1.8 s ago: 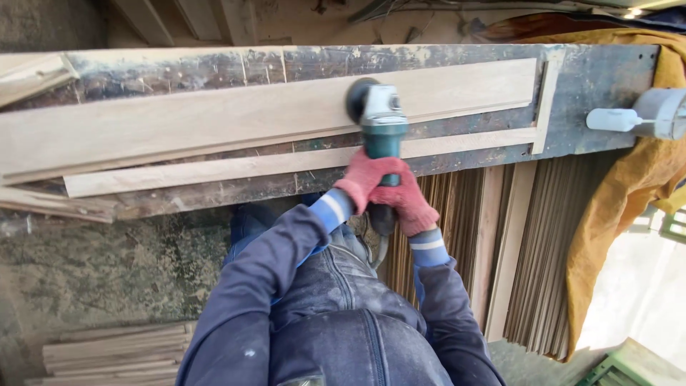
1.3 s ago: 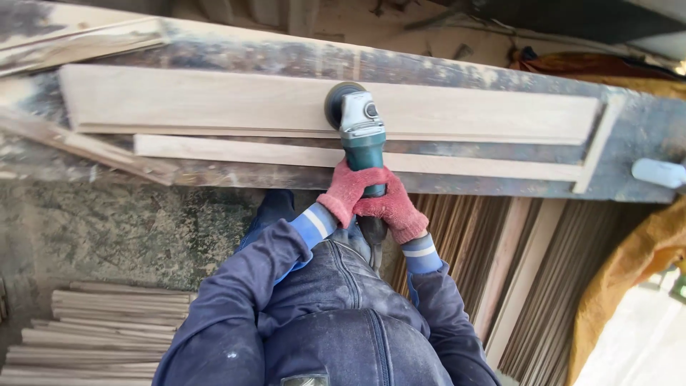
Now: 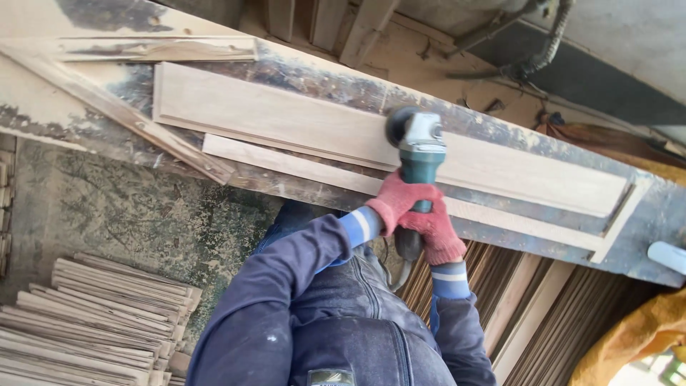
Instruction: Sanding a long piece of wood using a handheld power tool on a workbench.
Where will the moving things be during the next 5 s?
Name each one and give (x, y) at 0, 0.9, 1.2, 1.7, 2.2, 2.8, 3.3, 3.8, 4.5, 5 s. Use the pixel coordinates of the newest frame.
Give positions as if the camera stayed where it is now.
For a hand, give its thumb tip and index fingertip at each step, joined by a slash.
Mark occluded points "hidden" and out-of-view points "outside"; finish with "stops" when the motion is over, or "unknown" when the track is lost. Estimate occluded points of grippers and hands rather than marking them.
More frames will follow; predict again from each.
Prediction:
teal angle grinder with sanding disc: (419, 168) (311, 129) (485, 197) (477, 198) (300, 143) (400, 146) (597, 220) (497, 214) (600, 237) (472, 208)
left hand: (443, 192)/(431, 175) (343, 147)/(330, 137) (493, 228)/(481, 204) (491, 226)/(476, 205) (328, 159)/(315, 155) (315, 125)/(320, 129) (426, 128)/(428, 111) (423, 125)/(432, 118) (406, 117)/(425, 120) (410, 111)/(427, 100)
right hand: (386, 219)/(401, 192) (300, 189)/(321, 137) (452, 243)/(467, 220) (453, 245)/(467, 222) (285, 221)/(290, 186) (368, 193)/(387, 161) (559, 227)/(572, 220) (466, 240)/(478, 213) (564, 248)/(573, 244) (442, 244)/(455, 209)

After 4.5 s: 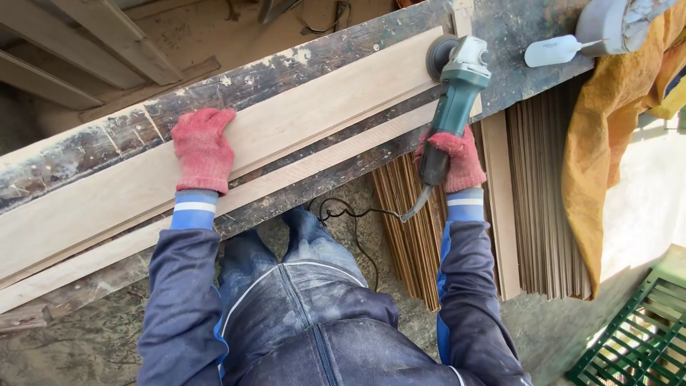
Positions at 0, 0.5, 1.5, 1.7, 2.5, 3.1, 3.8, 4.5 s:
teal angle grinder with sanding disc: (453, 105) (319, 167) (180, 217) (103, 257) (314, 152) (90, 235) (194, 193) (426, 132)
left hand: (217, 130)/(235, 118) (204, 129)/(210, 106) (140, 258)/(145, 241) (69, 282)/(72, 275) (296, 197)/(281, 176) (26, 285)/(30, 273) (197, 227)/(183, 212) (464, 163)/(453, 140)
right hand: (429, 140)/(441, 125) (306, 230)/(314, 180) (97, 345)/(86, 292) (52, 365)/(47, 291) (240, 248)/(252, 221) outside (163, 294)/(170, 224) (413, 171)/(431, 156)

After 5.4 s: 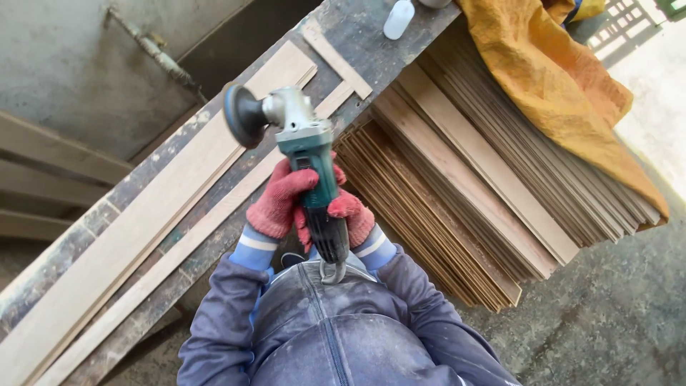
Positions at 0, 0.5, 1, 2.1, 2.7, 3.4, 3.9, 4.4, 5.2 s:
teal angle grinder with sanding disc: (311, 166) (316, 99) (382, 61) (406, 42) (406, 42) hidden hidden hidden hidden
long pale wooden plank: (150, 214) (150, 214) (150, 214) (151, 256) (144, 327) outside outside outside outside
left hand: (320, 172)/(329, 155) (350, 91)/(325, 88) (387, 69)/(372, 64) (283, 186)/(277, 185) (182, 289)/(181, 267) outside outside outside outside
right hand: (310, 214)/(297, 219) (320, 136)/(342, 104) (374, 71)/(382, 59) (301, 133)/(248, 99) (261, 152)/(276, 140) (249, 266)/(205, 257) (257, 347)/(263, 336) (365, 379)/(352, 373) outside/(349, 385)

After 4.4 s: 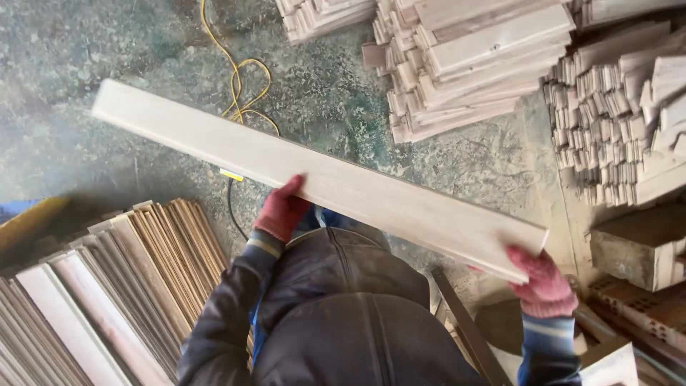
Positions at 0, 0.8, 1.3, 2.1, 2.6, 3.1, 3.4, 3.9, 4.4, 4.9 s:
long pale wooden plank: (316, 177) (521, 72) (595, 94) outside outside outside (604, 14) (556, 57) (613, 96) (652, 203)
left hand: (295, 177)/(306, 171) (427, 61)/(431, 65) (449, 118)/(456, 120) (424, 64)/(425, 65) (425, 97)/(414, 95) (455, 107)/(439, 99) (457, 106)/(438, 96) (430, 121)/(416, 111) (370, 116)/(377, 113) (412, 119)/(413, 119)
right hand: (512, 256)/(497, 224) (523, 282)/(547, 251) (529, 269)/(545, 257) (463, 177)/(453, 175) (423, 169)/(419, 172) (482, 133)/(470, 137) (476, 130)/(468, 132) (459, 137)/(450, 146) (478, 181)/(473, 192) (427, 228)/(430, 229)

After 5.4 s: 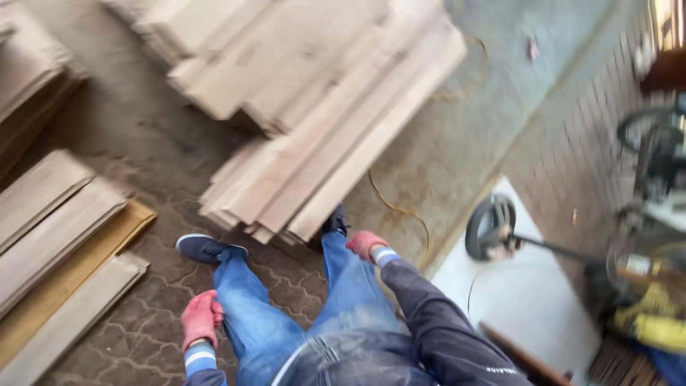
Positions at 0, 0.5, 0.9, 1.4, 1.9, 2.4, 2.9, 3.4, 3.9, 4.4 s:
long pinkish wooden plank with a knot at one end: (348, 134) (348, 134) (348, 134) (348, 134) (348, 134) (348, 134) (101, 322) (129, 312) (134, 333) outside
left hand: (207, 296)/(213, 292) (212, 228)/(215, 236) (175, 262)/(175, 272) (194, 241)/(185, 235) outside outside outside outside (164, 319)/(180, 310) (213, 363)/(212, 354)
right hand: (349, 249)/(356, 254) (369, 265)/(367, 265) (346, 271)/(347, 267) (376, 257)/(376, 263) (294, 246)/(309, 236) (300, 265)/(314, 255) (230, 233)/(229, 217) (248, 218)/(253, 222) (269, 279)/(277, 286) (331, 314)/(335, 317)

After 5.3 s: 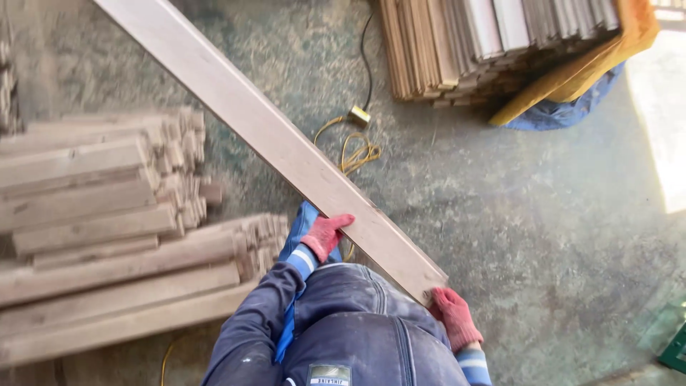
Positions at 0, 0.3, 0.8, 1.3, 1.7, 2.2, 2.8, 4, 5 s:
long pinkish wooden plank with a knot at one end: (277, 145) (316, 138) (312, 63) outside outside outside outside outside outside
left hand: (348, 218)/(348, 213) (365, 215)/(367, 212) (369, 141)/(370, 138) outside outside outside (49, 79)/(62, 74) outside outside
right hand: (436, 290)/(431, 295) (443, 318)/(437, 314) (464, 247)/(458, 238) outside outside outside outside outside outside

